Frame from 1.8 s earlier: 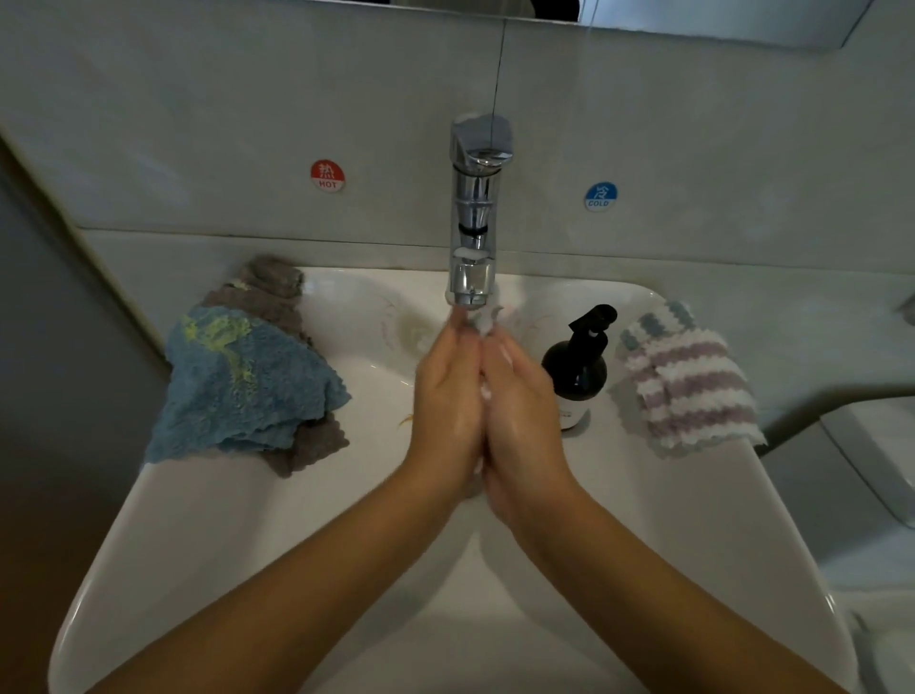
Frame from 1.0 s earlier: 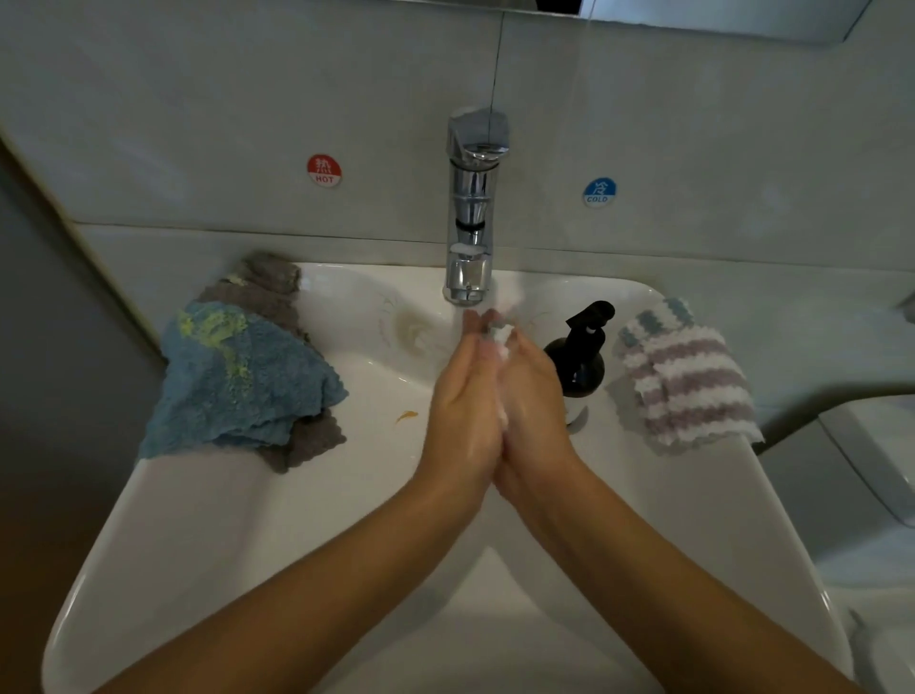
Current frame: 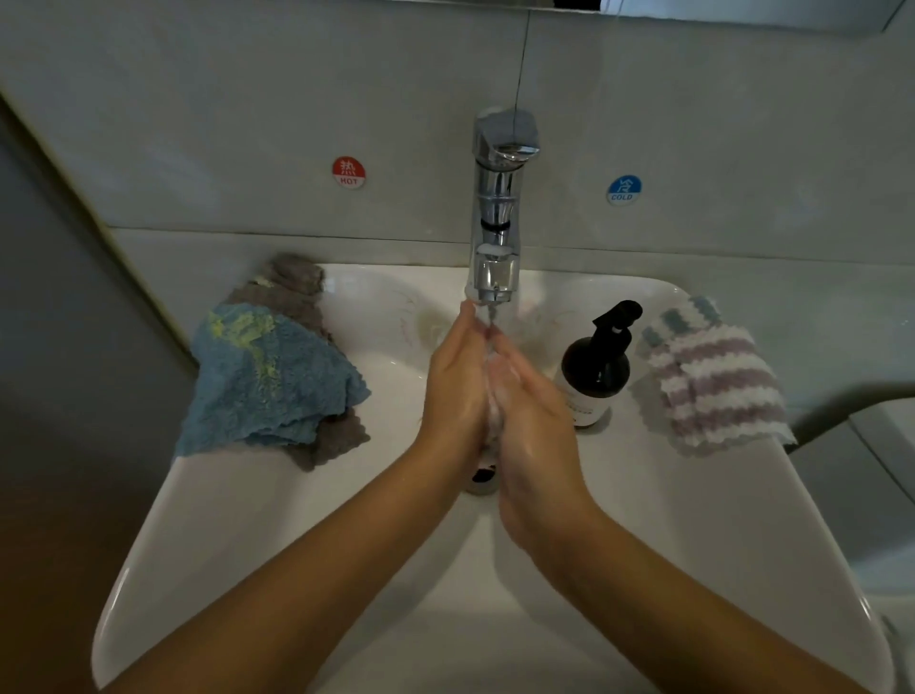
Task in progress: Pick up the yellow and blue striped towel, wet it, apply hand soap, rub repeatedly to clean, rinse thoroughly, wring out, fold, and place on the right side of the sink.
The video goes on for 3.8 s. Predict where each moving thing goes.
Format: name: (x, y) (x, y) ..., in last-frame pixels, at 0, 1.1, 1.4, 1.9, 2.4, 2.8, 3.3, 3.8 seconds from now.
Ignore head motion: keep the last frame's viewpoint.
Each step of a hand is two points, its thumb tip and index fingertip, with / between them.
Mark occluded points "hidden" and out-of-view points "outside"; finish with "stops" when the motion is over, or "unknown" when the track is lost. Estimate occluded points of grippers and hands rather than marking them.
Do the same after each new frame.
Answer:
blue and white striped towel: (492, 393) hidden hidden hidden (478, 392) (515, 367) (518, 373) (509, 370)

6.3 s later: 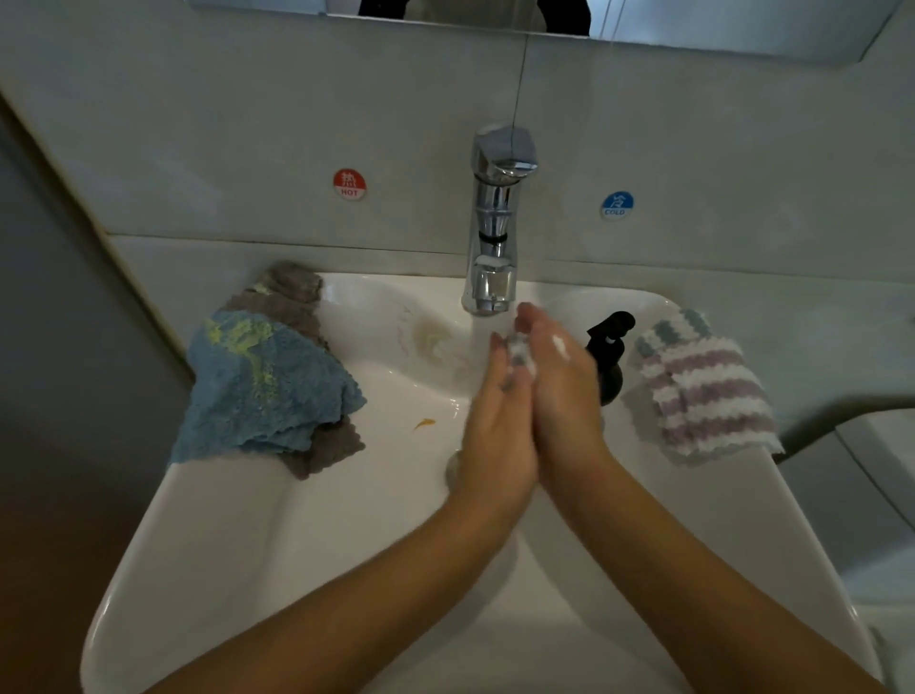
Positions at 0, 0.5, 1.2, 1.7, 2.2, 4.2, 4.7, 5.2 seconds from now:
blue and white striped towel: (520, 353) (521, 358) (521, 364) (477, 344) (497, 366) hidden hidden (530, 369)

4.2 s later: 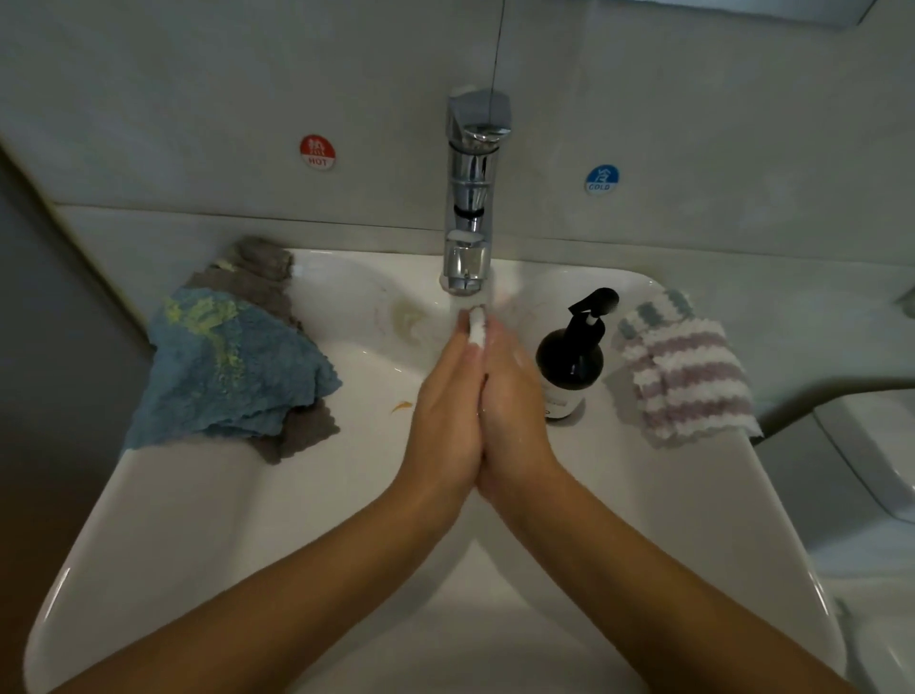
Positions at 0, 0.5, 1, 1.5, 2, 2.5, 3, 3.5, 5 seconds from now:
blue and white striped towel: hidden hidden (508, 351) (474, 351) (497, 324) (483, 343) (486, 317) (487, 332) (474, 357)

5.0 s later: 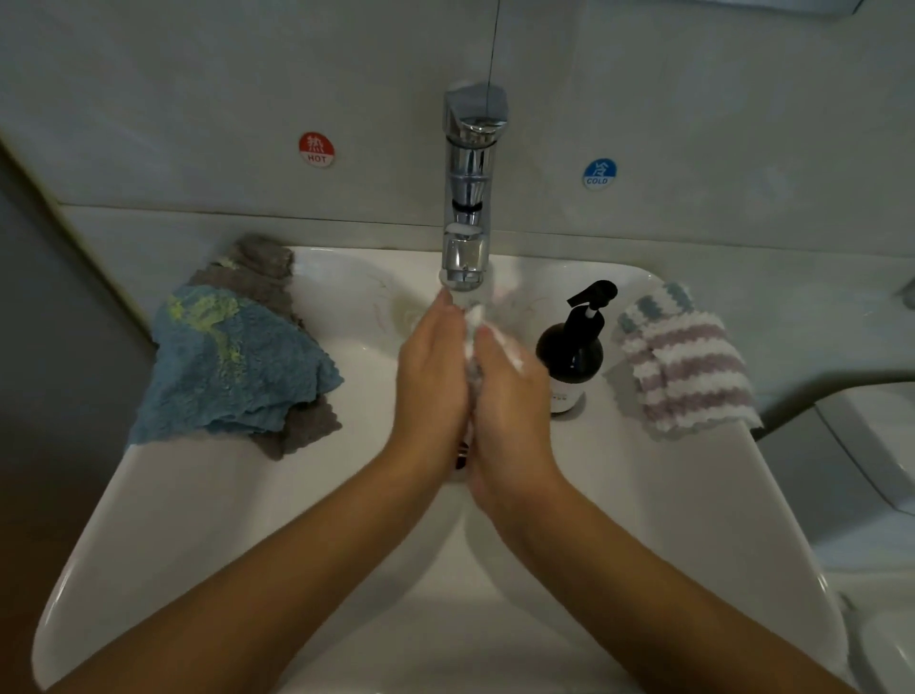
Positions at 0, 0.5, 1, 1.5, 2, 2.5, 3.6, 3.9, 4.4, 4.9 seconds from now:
blue and white striped towel: (475, 351) (482, 342) (495, 358) (483, 350) (490, 369) (483, 362) (486, 334) (476, 335) (483, 332) (459, 346)
left hand: (463, 310)/(477, 297) (457, 312)/(462, 273) (473, 305)/(464, 270) (473, 318)/(471, 292) (450, 330)/(465, 312) (472, 333)/(492, 307) (462, 332)/(476, 295) (502, 351)/(478, 301) (486, 340)/(481, 300) (403, 316)/(445, 312)
right hand: (471, 329)/(441, 326) (461, 342)/(431, 338) (474, 330)/(463, 329) (474, 331)/(452, 315) (443, 351)/(423, 360) (475, 323)/(488, 293) (503, 321)/(500, 289) (483, 323)/(493, 290) (490, 327)/(497, 288) (489, 360)/(468, 288)

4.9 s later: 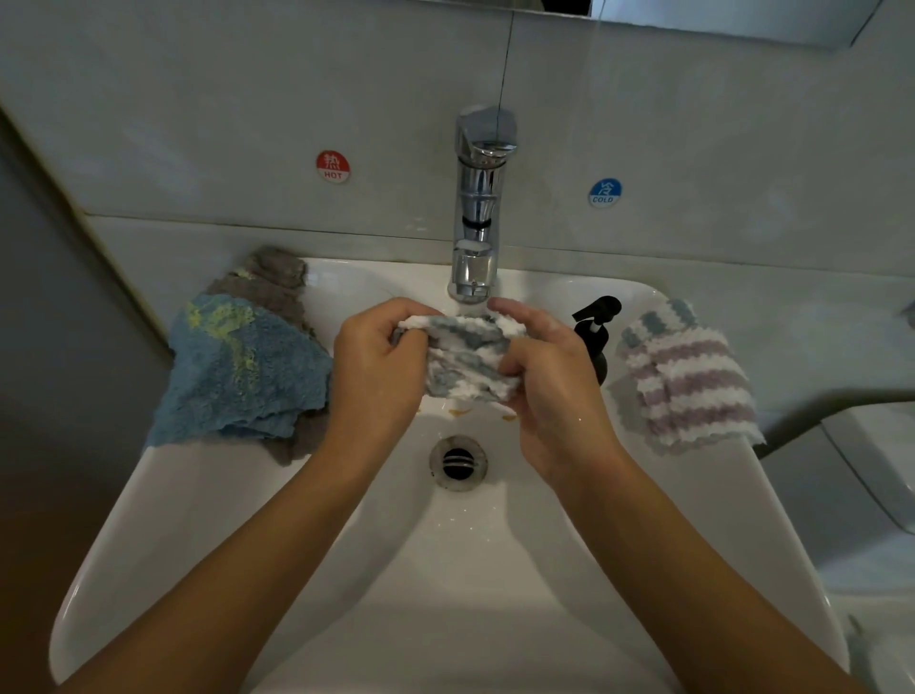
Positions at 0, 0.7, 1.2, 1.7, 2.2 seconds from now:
blue and white striped towel: (466, 358) (464, 359) (445, 348) (448, 339) (468, 356)
left hand: (412, 328)/(453, 325) (446, 322)/(443, 325) (404, 293)/(404, 299) (407, 295)/(409, 283) (445, 307)/(456, 327)
right hand: (494, 371)/(476, 301) (452, 354)/(469, 327) (437, 342)/(445, 322) (473, 322)/(476, 278) (470, 326)/(489, 307)

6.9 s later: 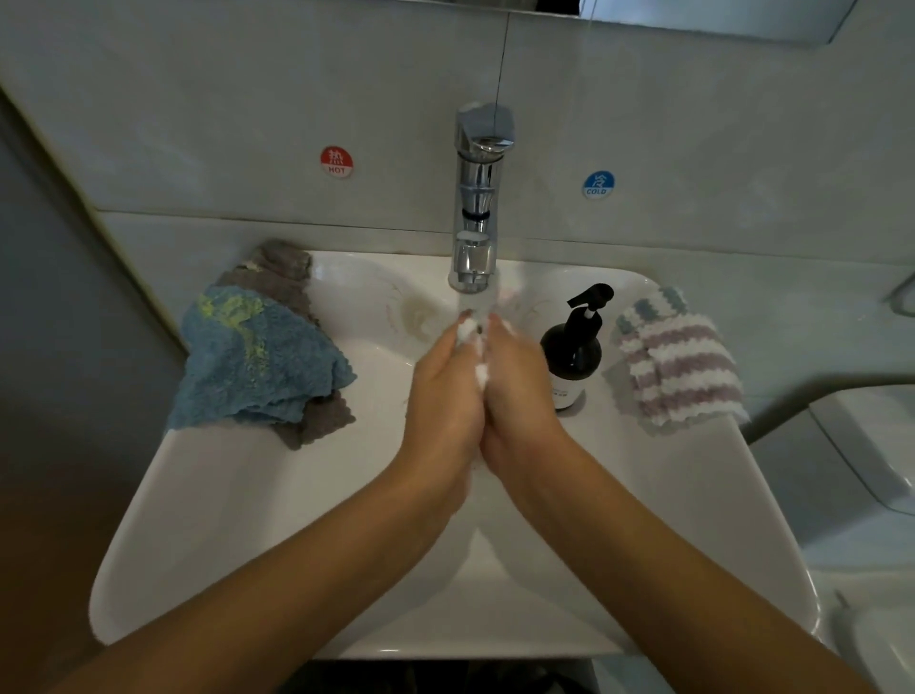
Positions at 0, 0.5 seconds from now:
blue and white striped towel: (479, 352) (482, 332)
left hand: (484, 328)/(507, 325) (475, 309)/(497, 303)

